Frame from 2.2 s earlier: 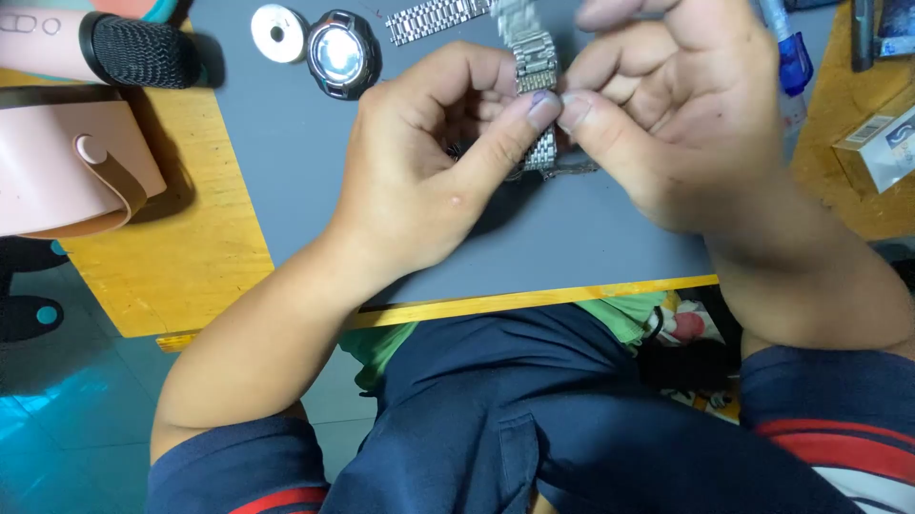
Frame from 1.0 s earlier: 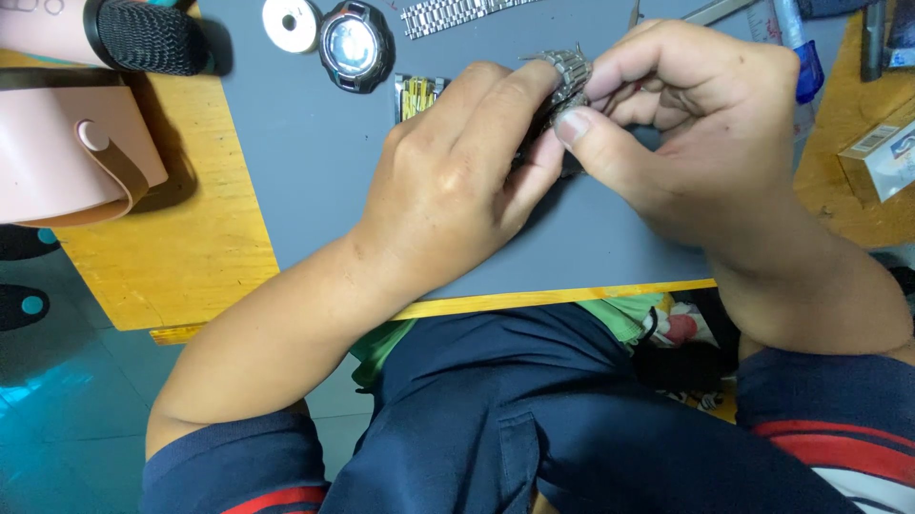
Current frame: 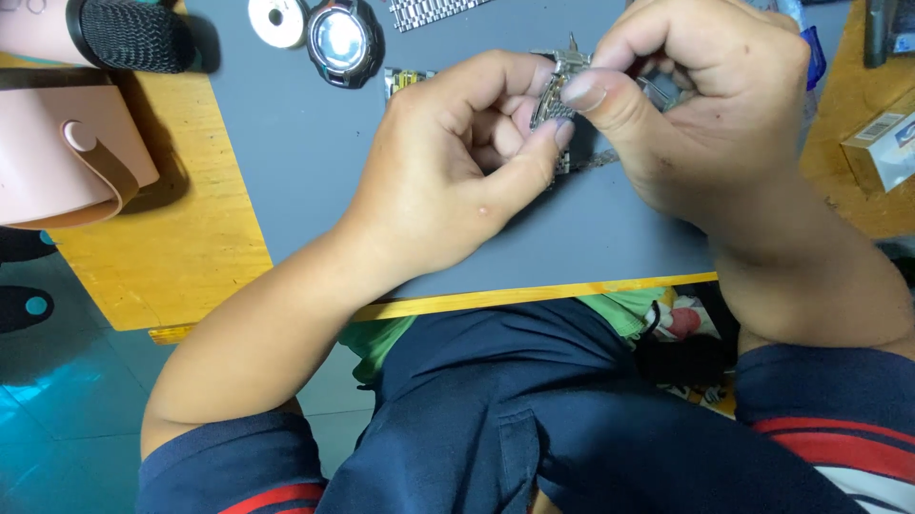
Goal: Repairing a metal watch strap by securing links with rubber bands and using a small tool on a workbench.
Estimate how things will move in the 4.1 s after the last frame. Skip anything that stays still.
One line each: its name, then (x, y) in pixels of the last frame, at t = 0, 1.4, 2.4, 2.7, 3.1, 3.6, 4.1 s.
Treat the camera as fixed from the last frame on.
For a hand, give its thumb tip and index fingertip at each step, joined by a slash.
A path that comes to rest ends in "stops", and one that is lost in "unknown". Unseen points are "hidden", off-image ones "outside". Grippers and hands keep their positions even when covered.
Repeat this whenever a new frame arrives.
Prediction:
bunch of metal watch straps: (560, 94) (538, 78) (538, 80) (542, 81) (542, 82) (544, 103) (546, 99)
wide silver watch strap with clasp: (595, 161) (595, 161) (595, 161) (595, 161) (595, 161) (682, 131) (637, 96)
left hand: (564, 129)/(563, 105) (537, 74)/(549, 45) (535, 70)/(541, 66) (539, 76)/(543, 65) (538, 67)/(541, 57) (538, 84)/(533, 96) (532, 88)/(542, 78)
right hand: (571, 68)/(596, 84) (528, 135)/(558, 107) (561, 134)/(555, 112) (550, 123)/(558, 119) (632, 202)/(640, 131) (681, 135)/(713, 104) (649, 75)/(663, 48)

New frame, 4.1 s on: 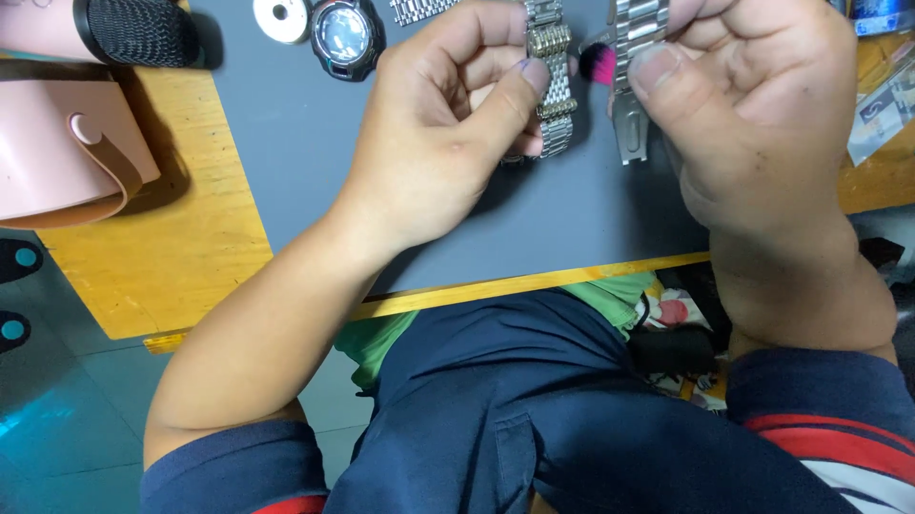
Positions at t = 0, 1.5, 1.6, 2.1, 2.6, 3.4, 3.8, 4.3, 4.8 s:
bunch of metal watch straps: (552, 77) (541, 69) (532, 66) (529, 68) (520, 56) (546, 68) (561, 62) (574, 60) (563, 63)
wide silver watch strap with clasp: (636, 69) (549, 78) (542, 75) (534, 75) (527, 68) (551, 72) (567, 66) (581, 67) (592, 92)
left hand: (539, 67)/(548, 58) (546, 73)/(541, 25) (539, 67)/(537, 16) (542, 64)/(542, 23) (526, 50)/outside (550, 85)/outside (547, 75)/(562, 10) (563, 137)/(554, 13) (560, 99)/(563, 29)
right hand: (643, 53)/(653, 30) (566, 75)/(581, 66) (597, 67)/(586, 53) (563, 131)/(544, 119) (573, 121)/(534, 112) (562, 139)/(552, 110) (572, 128)/(574, 96) (591, 123)/(597, 95) (615, 146)/(606, 120)

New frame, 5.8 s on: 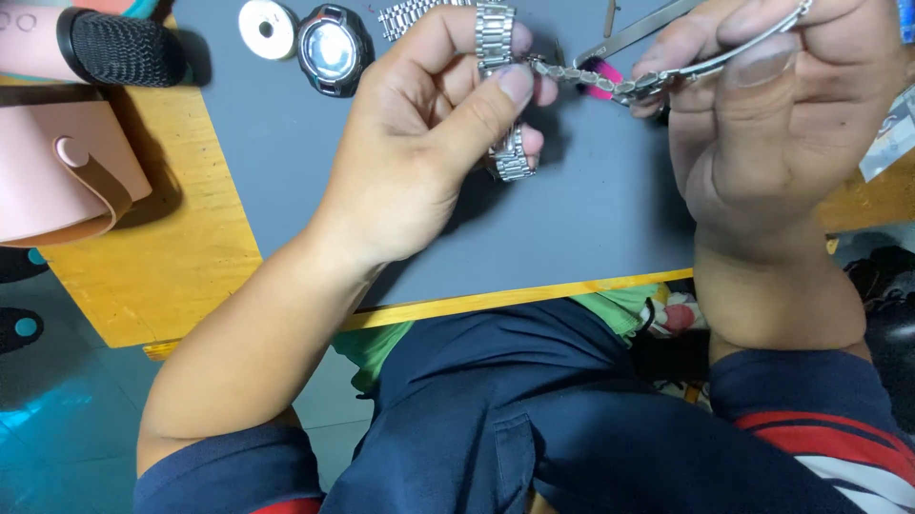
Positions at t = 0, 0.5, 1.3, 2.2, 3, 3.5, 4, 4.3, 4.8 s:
bunch of metal watch straps: (503, 89) (533, 112) (516, 89) (521, 96) (507, 103) (484, 83) (462, 69) (470, 79) (501, 106)
wide silver watch strap with clasp: (661, 80) (614, 69) (584, 92) (555, 92) (513, 108) (493, 93) (470, 76) (478, 87) hidden
gold and silver watch strap: (555, 70) (516, 56) hidden hidden hidden hidden hidden (541, 60) (492, 72)
left hand: (520, 88)/(525, 45) (564, 149)/(559, 132) (533, 124)/(555, 86) (519, 119)/outside (533, 130)/outside (497, 93)/outside (460, 51)/(427, 13) (466, 53)/(454, 38) (513, 93)/(496, 29)
right hand: (762, 45)/(738, 27) (680, 76)/(683, 50) (605, 119)/(610, 79) (554, 120)/(579, 78) (541, 150)/(540, 109) (602, 81)/(602, 9) (522, 92)/(532, 71) (561, 90)/(572, 89) (531, 80)/(533, 57)

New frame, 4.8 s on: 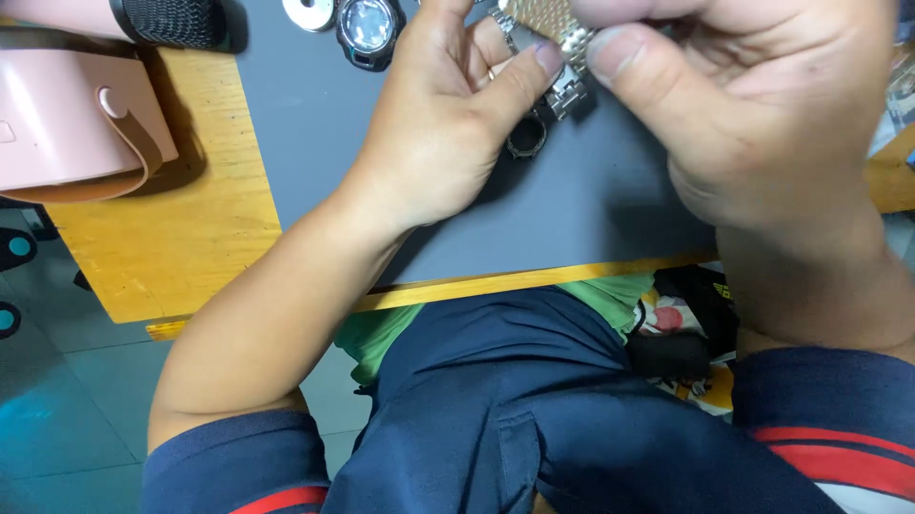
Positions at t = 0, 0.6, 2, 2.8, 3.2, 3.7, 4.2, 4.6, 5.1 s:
bunch of metal watch straps: (549, 60) (542, 56) (558, 38) (542, 42) (539, 44) (542, 49) (551, 56) (558, 72) (547, 59)
gold and silver watch strap: (549, 20) (543, 47) (560, 32) (540, 35) (537, 39) (541, 44) (543, 41) (545, 47) (544, 39)
left hand: (557, 51)/outside (548, 43)/outside (552, 49)/outside (546, 38)/outside (543, 37)/outside (545, 30)/outside (546, 25)/outside (543, 30)/(564, 4) (551, 55)/(570, 14)
right hand: (582, 31)/(585, 10) (580, 62)/(571, 31) (565, 62)/(578, 44) (543, 99)/(563, 57) (541, 103)/(561, 56) (590, 124)/outside (578, 127)/(615, 41) (575, 158)/(581, 93) (571, 90)/(569, 80)

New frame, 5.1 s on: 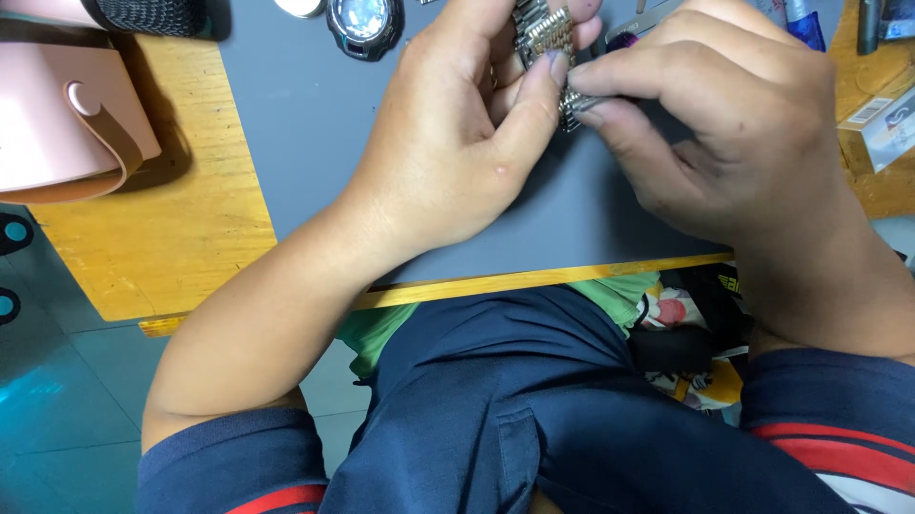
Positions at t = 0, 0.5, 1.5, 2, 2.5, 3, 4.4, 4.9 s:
bunch of metal watch straps: (555, 64) (554, 59) (560, 57) (571, 58) (589, 57) (595, 46) (553, 73) (572, 75)
gold and silver watch strap: (552, 43) (545, 37) (563, 57) (573, 55) hidden hidden hidden hidden
left hand: (559, 61)/(582, 17) (558, 49)/outside (576, 75)/outside (547, 30)/outside (596, 58)/(613, 38) (594, 51)/(612, 30) (539, 80)/(536, 62) (557, 78)/(549, 57)
right hand: (581, 99)/(578, 86) (562, 78)/(595, 24) (570, 85)/(613, 29) (568, 82)/(620, 22) (581, 63)/(640, 13) (597, 57)/(657, 8) (556, 72)/(568, 56) (574, 77)/(583, 78)

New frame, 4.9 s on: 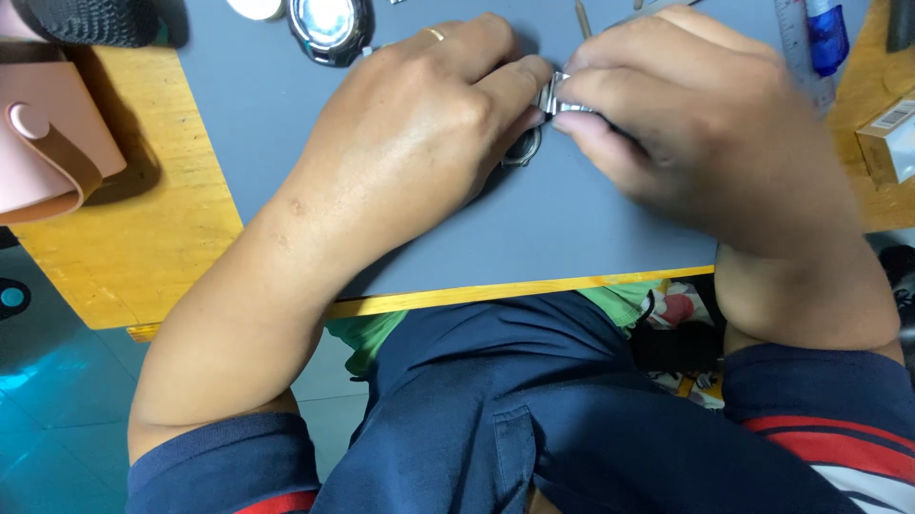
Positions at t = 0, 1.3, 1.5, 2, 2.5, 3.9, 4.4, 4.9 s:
bunch of metal watch straps: (558, 94) (560, 95) (546, 91) (543, 97) (614, 101) (602, 206) (609, 188) (620, 163)
left hand: (540, 100)/(533, 75) (552, 84)/(571, 49) (548, 91)/(561, 62) (525, 114)/(540, 88) (543, 110)/(543, 120) (594, 270)/(627, 173) (609, 226)/(640, 166) (593, 189)/(612, 103)
right hand: (560, 96)/(570, 98) (547, 101)/(557, 91) (543, 108)/(552, 91) (545, 117)/(549, 93) (620, 139)/(652, 105) (604, 233)/(648, 263) (621, 220)/(659, 252) (882, 115)/outside

